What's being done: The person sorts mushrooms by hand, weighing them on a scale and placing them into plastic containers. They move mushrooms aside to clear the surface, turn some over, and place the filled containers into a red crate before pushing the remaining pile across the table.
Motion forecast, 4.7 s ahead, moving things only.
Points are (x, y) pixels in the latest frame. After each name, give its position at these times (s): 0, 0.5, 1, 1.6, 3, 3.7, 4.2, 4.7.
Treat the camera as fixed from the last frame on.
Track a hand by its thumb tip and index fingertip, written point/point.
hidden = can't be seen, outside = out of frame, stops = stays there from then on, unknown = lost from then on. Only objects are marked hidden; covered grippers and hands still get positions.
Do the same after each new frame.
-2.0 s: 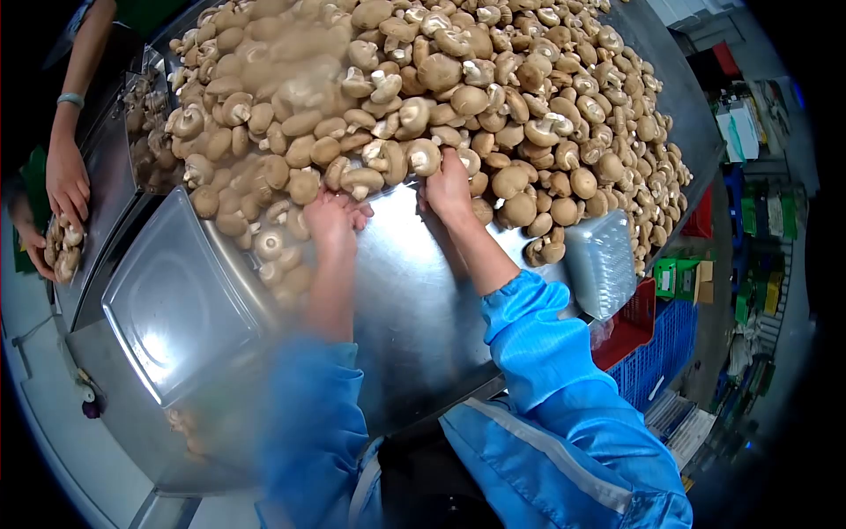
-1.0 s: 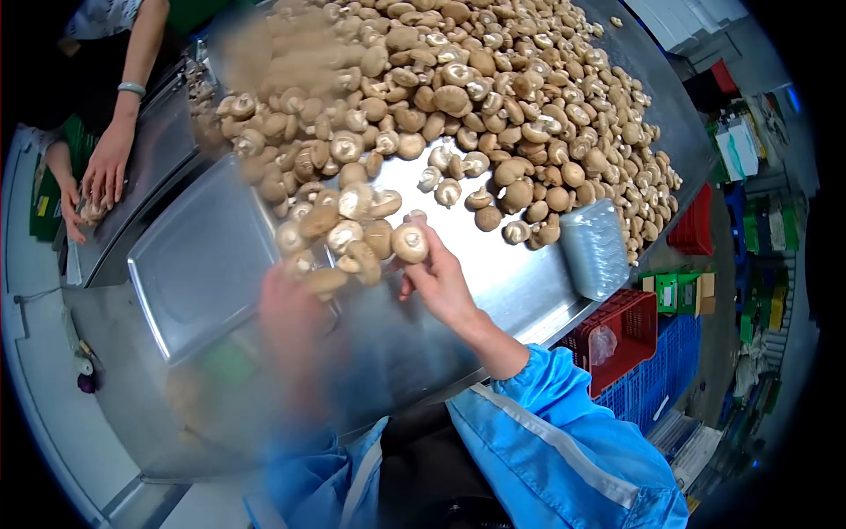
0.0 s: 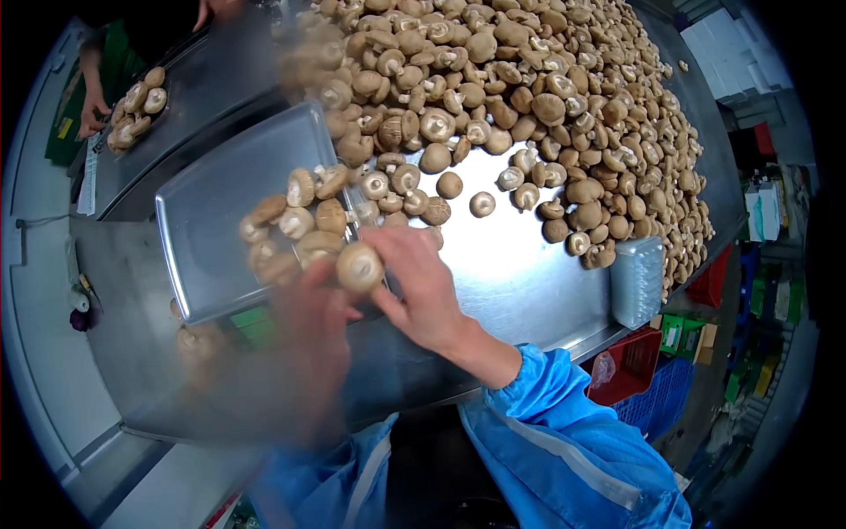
large brown mushroom: (360, 268) (377, 281) (235, 330) (216, 320) (262, 234) stops
small brown mushroom: (482, 204) (482, 204) (485, 205) (422, 225) (279, 226) stops
round brown mushroom: (449, 185) (449, 185) (449, 185) (449, 185) (449, 190) (383, 172) (305, 208) (304, 211)
left hand: (335, 292)/(328, 261) (354, 290)/(366, 262) (194, 333)/(217, 293) (219, 309)/(206, 284) (162, 302)/(165, 273) (189, 286)/(188, 260) (303, 267)/(242, 223) (414, 368)/(400, 338)
right hand: (374, 284)/(368, 230) (396, 295)/(386, 252) (478, 225)/(481, 196) (410, 253)/(405, 216) (442, 202)/(444, 183) (375, 195)/(383, 163) (306, 239)/(298, 212) (652, 269)/(676, 255)

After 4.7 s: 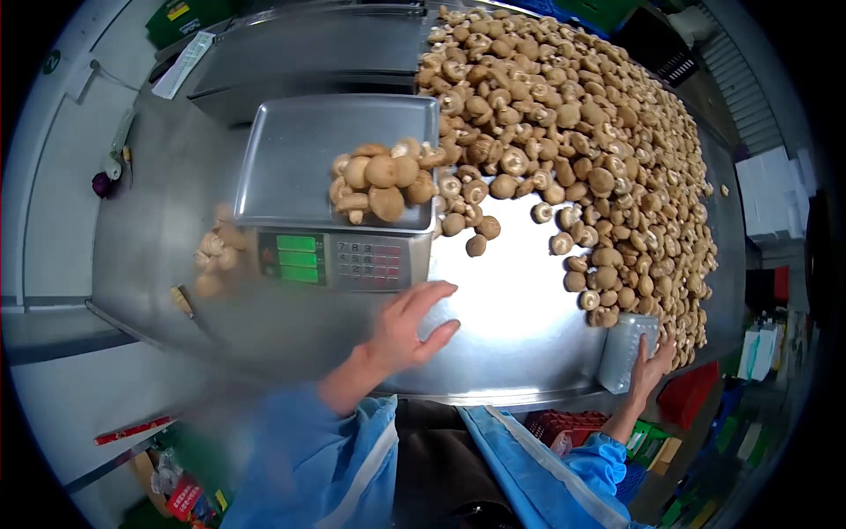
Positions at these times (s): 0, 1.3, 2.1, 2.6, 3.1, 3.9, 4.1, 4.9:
clear plastic tray of mushrooms: hidden hidden (635, 338) (645, 343) (563, 366) (594, 304) (586, 316) (569, 348)
left hand: (448, 324)/(451, 290) (514, 378)/(526, 367) (524, 374)/(534, 365) (507, 356)/(516, 343) (535, 334)/(536, 332) (563, 284)/(558, 274) (560, 304)/(554, 292) (540, 354)/(541, 340)
right hand: (646, 338)/(668, 333) (619, 359)/(652, 341) (621, 357)/(655, 349) (638, 360)/(658, 347) (581, 358)/(581, 342) (606, 331)/(604, 321) (600, 348)/(599, 337) (584, 372)/(579, 367)

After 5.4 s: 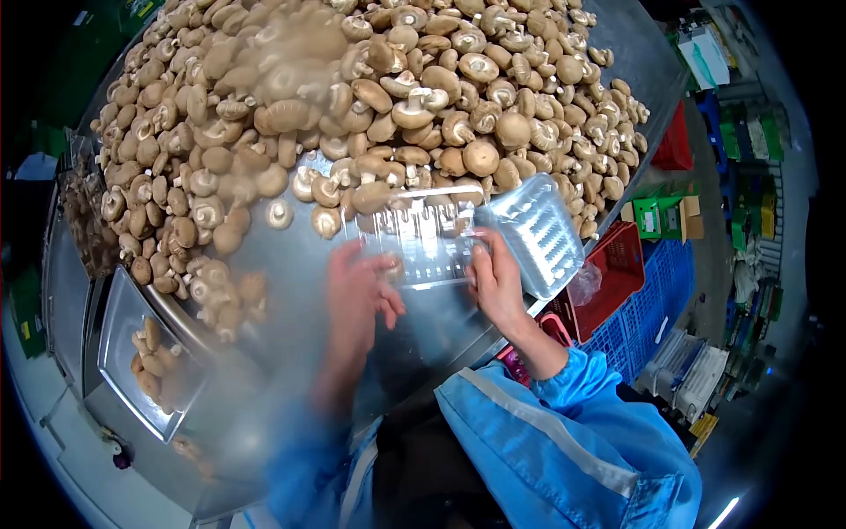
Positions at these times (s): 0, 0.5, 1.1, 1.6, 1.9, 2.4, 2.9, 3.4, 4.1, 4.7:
clear plastic tray of mushrooms: (414, 238) (417, 313) (423, 281) (372, 179) (374, 207) (340, 314) (339, 336) stops
flat brown mushroom: hidden hidden hidden hidden hidden (367, 266) (341, 297) (333, 294) (333, 294) (320, 298)
left hand: (369, 270)/(362, 244) (388, 360)/(384, 332) (388, 321)/(386, 299) (323, 196)/(333, 181) (323, 238)/(334, 231) (310, 351)/(311, 340) (292, 385)/(286, 370) (292, 373)/(276, 356) (299, 366)/(284, 351) (301, 371)/(287, 358)
right hand: (475, 250)/(468, 241) (467, 308)/(460, 305) (471, 279)/(463, 278) (426, 172)/(420, 173) (427, 206)/(416, 200) (391, 320)/(383, 310) (407, 338)/(403, 310) (377, 337)/(369, 308) (361, 323)/(346, 299) (333, 324)/(315, 307)

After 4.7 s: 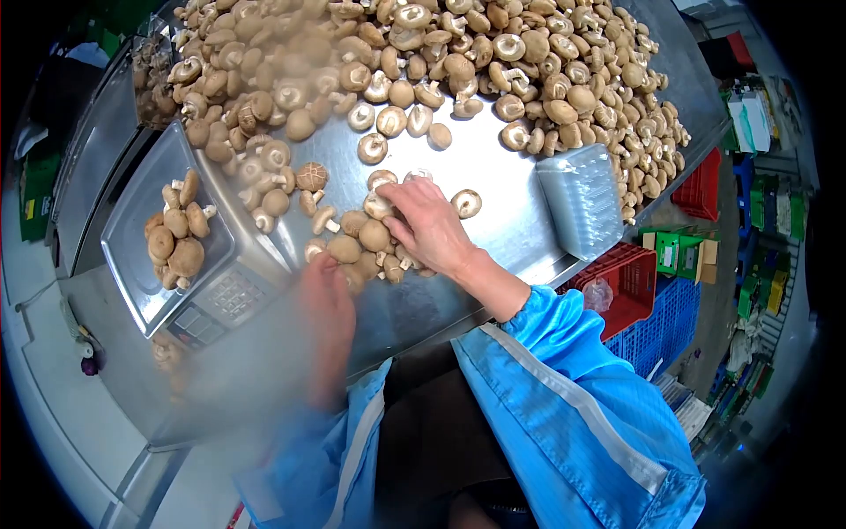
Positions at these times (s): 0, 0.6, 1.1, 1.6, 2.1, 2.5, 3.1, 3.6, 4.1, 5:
clear plastic tray of mushrooms: (378, 246) (378, 246) (378, 246) (378, 246) (378, 246) (378, 246) (378, 246) (378, 246) (378, 246) (391, 257)
flat brown mushroom: (378, 204) (376, 204) (375, 203) (405, 215) (417, 210) (405, 218) (403, 213) (408, 219) stops
left hand: (338, 271)/(328, 254) (340, 275)/(328, 258) (343, 275)/(329, 257) (340, 276)/(330, 260) (341, 279)/(329, 262) (340, 282)/(330, 266) (341, 280)/(331, 266) (338, 279)/(330, 264) (327, 286)/(321, 272) (335, 282)/(340, 276)
right hand: (396, 218)/(386, 193) (397, 225)/(392, 196) (394, 220)/(391, 205) (416, 233)/(413, 218) (429, 208)/(423, 192) (417, 219)/(410, 201) (404, 228)/(414, 196) (423, 222)/(422, 211) (467, 239)/(461, 229) (454, 266)/(444, 247)

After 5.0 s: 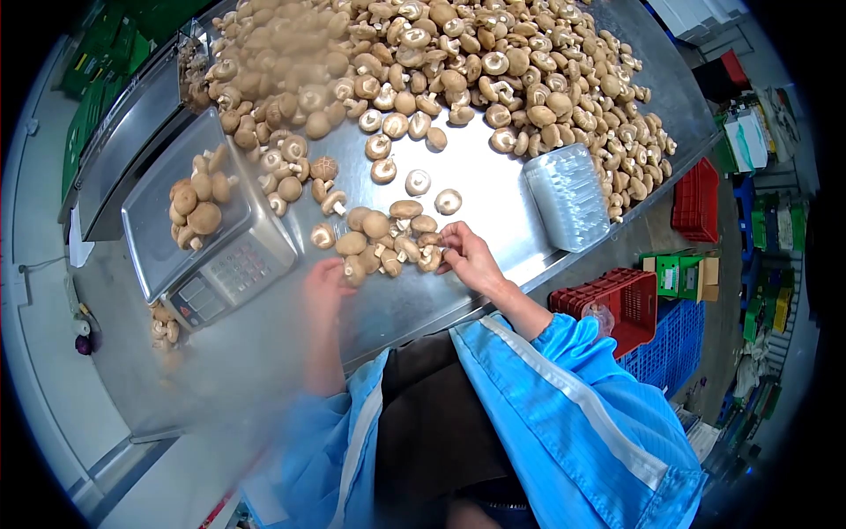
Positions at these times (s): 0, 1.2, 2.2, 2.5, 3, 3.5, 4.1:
clear plastic tray of mushrooms: (198, 201) (202, 205) (165, 219) (112, 196) (106, 168) (100, 178) (100, 178)
clear plastic tray of mushrooms: (390, 245) (343, 262) (301, 279) (250, 253) (185, 211) stops
flat brown mushroom: (406, 209) (377, 209) (330, 234) (274, 204) (192, 167) stops
left hand: (337, 264)/(341, 261) (194, 252)/(186, 245) (171, 264)/(168, 266) (123, 231)/(121, 232) (108, 203)/(116, 193) (128, 302)/(130, 294) (140, 306)/(140, 297)
right hand: (447, 253)/(438, 235) (416, 262)/(401, 246) (372, 292)/(358, 266) (315, 256)/(303, 241) (225, 206)/(221, 192) (244, 203)/(244, 189) (296, 306)/(291, 298)

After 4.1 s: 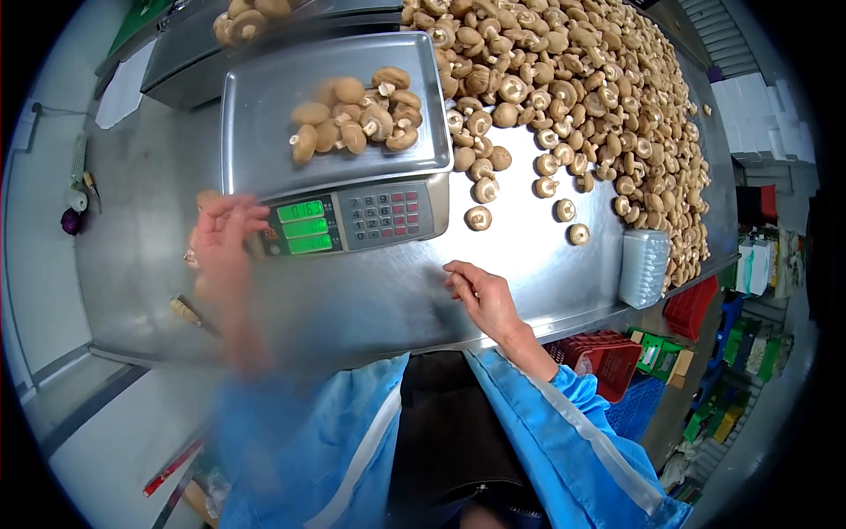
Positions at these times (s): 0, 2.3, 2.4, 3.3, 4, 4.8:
large pile of brown mushrooms: (575, 106) (575, 106) (575, 106) (575, 106) (575, 106) (653, 154)

